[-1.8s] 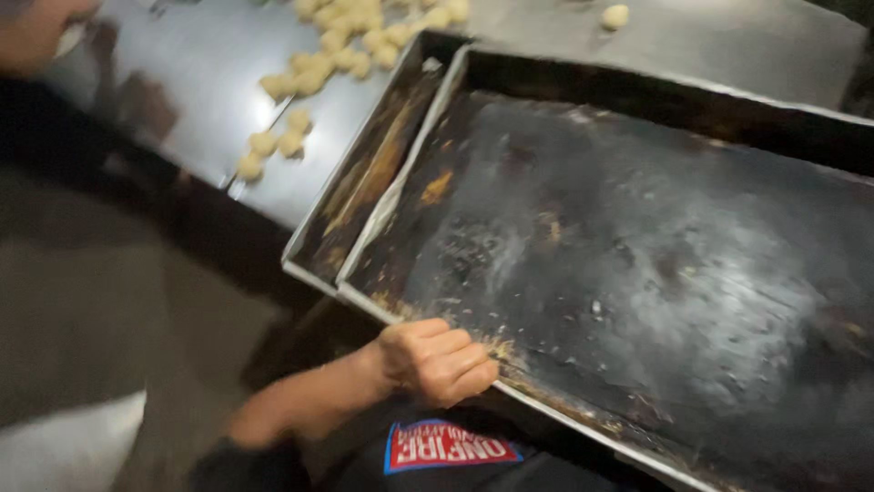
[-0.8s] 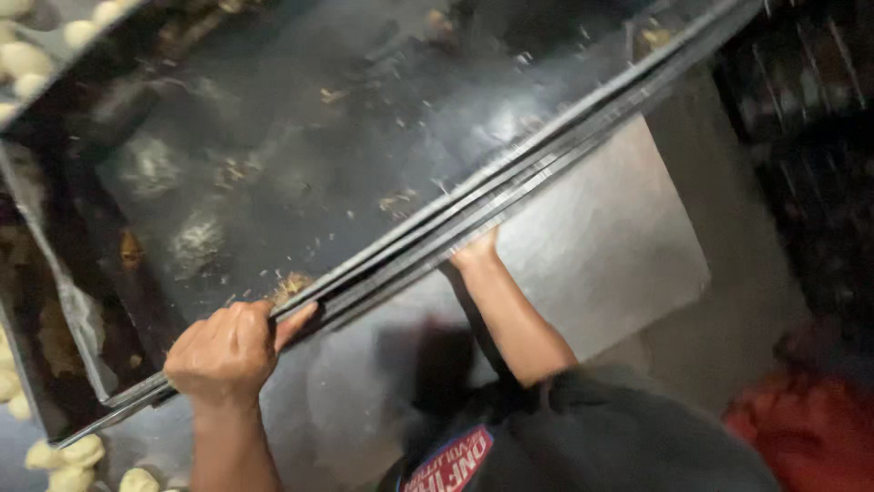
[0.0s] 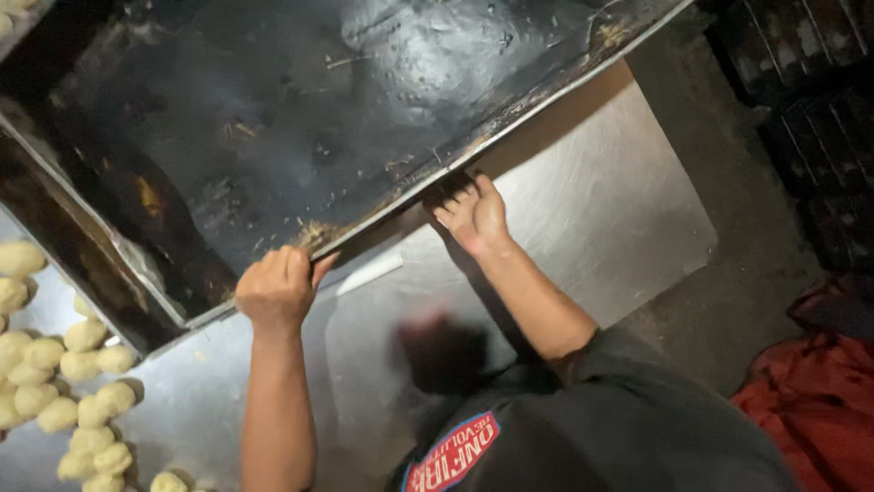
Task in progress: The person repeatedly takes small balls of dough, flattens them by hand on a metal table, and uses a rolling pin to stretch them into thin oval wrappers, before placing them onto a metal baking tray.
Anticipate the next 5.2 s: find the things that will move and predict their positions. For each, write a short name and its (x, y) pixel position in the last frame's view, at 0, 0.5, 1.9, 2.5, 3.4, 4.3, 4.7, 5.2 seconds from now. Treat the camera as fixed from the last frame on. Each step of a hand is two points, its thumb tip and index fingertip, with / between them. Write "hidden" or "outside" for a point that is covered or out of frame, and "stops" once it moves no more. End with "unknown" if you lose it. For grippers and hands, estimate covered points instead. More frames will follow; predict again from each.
stack of metal baking trays: (300, 116) (298, 284) stops
left hand: (336, 247)/(300, 260) (326, 335)/(294, 329) (365, 385)/(352, 364) (331, 426)/(315, 413) (306, 447)/(285, 433) (300, 452)/(277, 439) (283, 457)/(264, 448) (282, 451)/(261, 441)
right hand: (474, 171)/(452, 171) (388, 335)/(369, 309) (536, 217)/(551, 164) (437, 334)/(413, 317) (410, 319)/(426, 277) (372, 432)/(349, 403) (238, 363)/(215, 343) (297, 383)/(273, 376)

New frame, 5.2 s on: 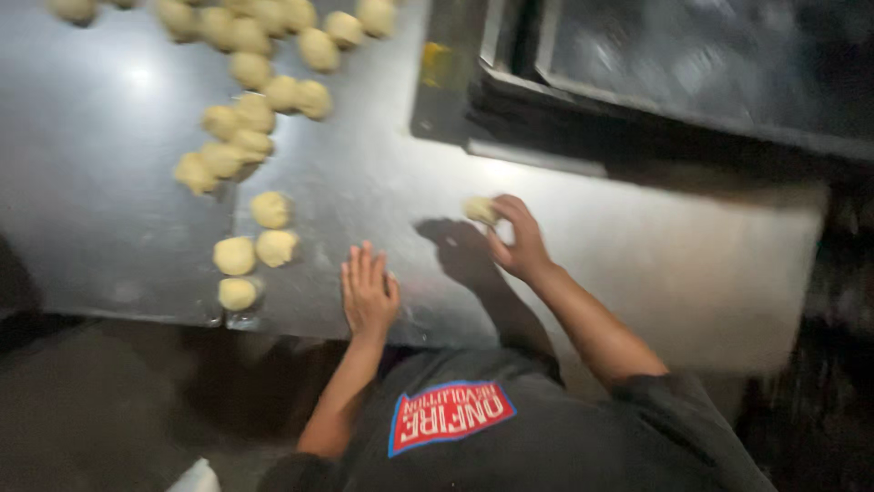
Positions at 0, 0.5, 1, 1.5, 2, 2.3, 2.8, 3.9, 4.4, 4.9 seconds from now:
white rolling pin: (537, 159) (537, 159) (537, 159) (537, 159) (540, 179) (544, 253) (567, 216) (560, 219) (546, 295) (606, 252)
piece of dough: (481, 210) (546, 268) (565, 262) (565, 273) (579, 258) stops
left hand: (388, 276)/(379, 253) (390, 280)/(382, 257) (398, 281)/(393, 256) (548, 306)/(555, 276) (541, 326)/(549, 297) (539, 294)/(545, 270) (562, 190)/(552, 177) (544, 184)/(535, 168) (520, 309)/(523, 280) (547, 319)/(552, 306)
right hand: (485, 226)/(488, 202) (543, 271)/(545, 250) (522, 291)/(543, 253) (544, 307)/(552, 274) (572, 208)/(578, 181) (580, 263)/(582, 244) (594, 233)/(598, 214) (588, 229)/(591, 209) (574, 309)/(581, 293) (576, 308)/(578, 303)

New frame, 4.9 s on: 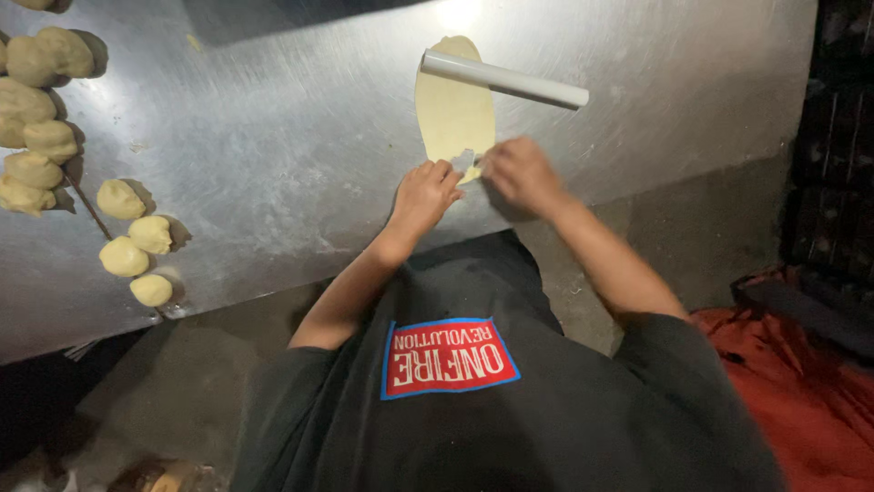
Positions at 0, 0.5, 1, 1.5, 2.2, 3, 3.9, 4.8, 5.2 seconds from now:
white rolling pin: (504, 81) (504, 81) (504, 81) (504, 81) (504, 81) (458, 131) (438, 32) outside outside
piece of dough: (455, 112) (454, 99) (454, 99) (455, 105) (456, 110) (455, 102) (455, 102) (455, 129) (459, 153)
left hand: (459, 192)/(459, 177) (448, 170)/(450, 151) (468, 194)/(458, 155) (477, 198)/(466, 160) (469, 206)/(470, 169) (425, 89)/(410, 54) outside (439, 85)/(432, 74) (445, 131)/(450, 124)
right hand: (493, 166)/(492, 159) (476, 165)/(475, 143) (463, 187)/(461, 150) (474, 192)/(470, 157) (487, 182)/(478, 155) (502, 94)/(510, 57) (476, 37)/(474, 4) (464, 82)/(453, 73) (487, 128)/(475, 128)

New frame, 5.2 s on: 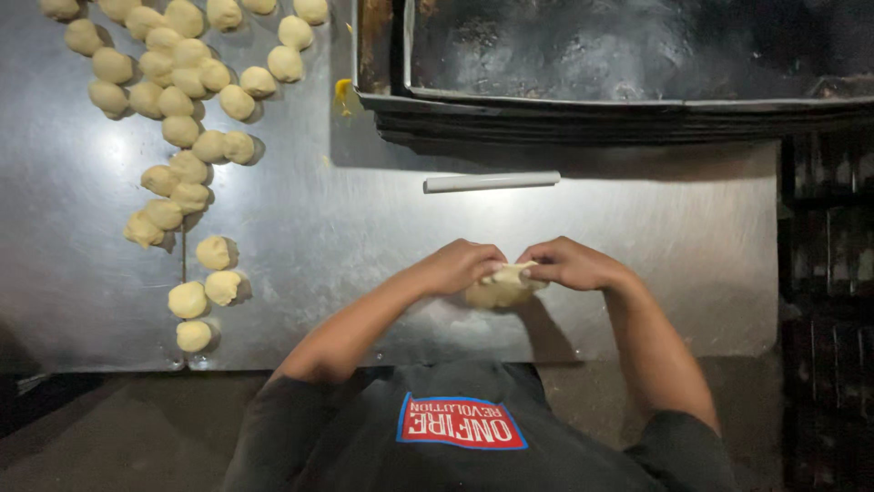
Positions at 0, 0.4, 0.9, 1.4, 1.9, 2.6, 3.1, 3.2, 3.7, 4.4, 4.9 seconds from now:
piece of dough: (503, 284) (524, 44) (487, 43) (480, 66) (476, 78) (471, 57) stops
piece of dough: (214, 251) (214, 251) (214, 251) (214, 251) (214, 251) (214, 251) (214, 251) (221, 250) (307, 248) (505, 269) (497, 259)
left hand: (498, 265)/(501, 261) (501, 52)/(506, 29) (482, 0)/outside (454, 7)/(457, 3) (496, 33)/(484, 0) (378, 134)/(367, 97) (337, 333)/(333, 316) (337, 331)/(332, 316) (342, 333)/(338, 316) stops
right hand: (529, 271)/(518, 269) (546, 62)/(534, 52) (518, 7)/(510, 3) (496, 23)/(494, 8) (490, 51)/(485, 4) (495, 101)/(481, 80) (240, 257)/(207, 249) (226, 263)/(205, 260) (377, 277)/(369, 247) (508, 287)/(509, 256) (494, 283)/(501, 248)

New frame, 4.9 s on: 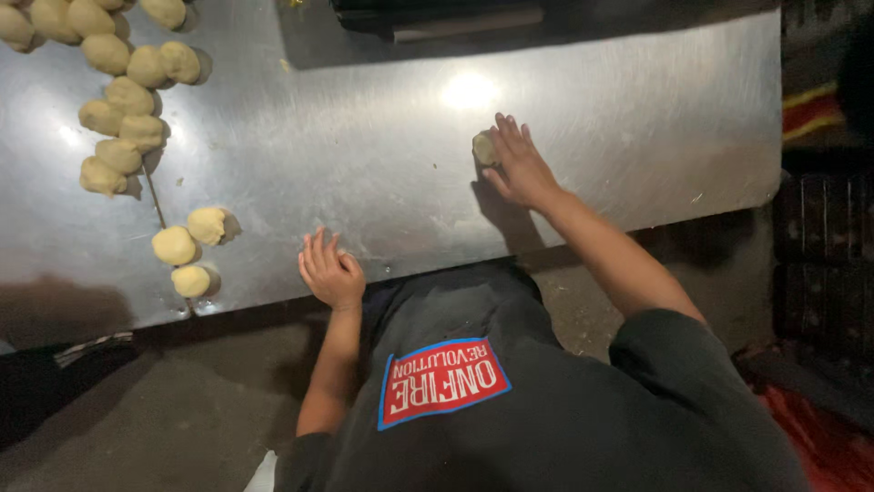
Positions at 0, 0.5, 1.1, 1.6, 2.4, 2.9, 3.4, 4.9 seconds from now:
white rolling pin: (467, 26) (467, 26) (467, 26) (469, 116) (489, 136) (487, 204) (484, 57) (481, 18)
piece of dough: (488, 148) (489, 146) (487, 162) (486, 144) (486, 144) (486, 144) (486, 144) outside
left hand: (339, 252)/(335, 235) (423, 202)/(424, 180) (484, 224)/(487, 187) (469, 201)/(470, 176) (461, 113)/(455, 89) (459, 208)/(449, 179) (453, 31)/(444, 45) unknown
right hand: (488, 174)/(490, 134) (452, 195)/(466, 152) (508, 187)/(504, 172) (512, 125)/(506, 107) (522, 136)/(522, 123) (517, 213)/(520, 190) (521, 68)/(523, 42) outside

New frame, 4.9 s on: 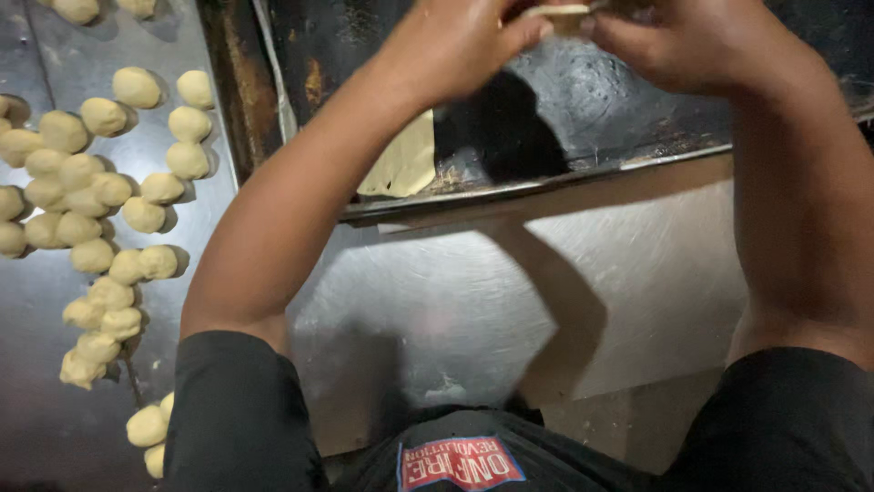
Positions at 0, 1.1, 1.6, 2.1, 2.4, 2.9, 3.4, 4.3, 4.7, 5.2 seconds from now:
white rolling pin: (448, 221) (448, 221) (448, 221) (448, 221) (448, 221) (448, 221) (448, 221) (436, 231) (456, 316) (466, 321)
piece of dough: (560, 16) (511, 114) (511, 114) (511, 114) (511, 114) (511, 114) hidden hidden hidden hidden
piece of dough: (169, 406) (169, 406) (169, 406) (395, 355) (438, 341) (433, 365) (440, 396) (460, 374) stops
right hand: (591, 33)/(589, 22) (555, 104)/(542, 77) (234, 411)/(209, 391) (403, 355)/(391, 340) (450, 344)/(454, 319) (435, 360)/(438, 325) (428, 363)/(433, 326) (477, 234)/(479, 219) (488, 319)/(487, 300) (495, 318)/(492, 303)

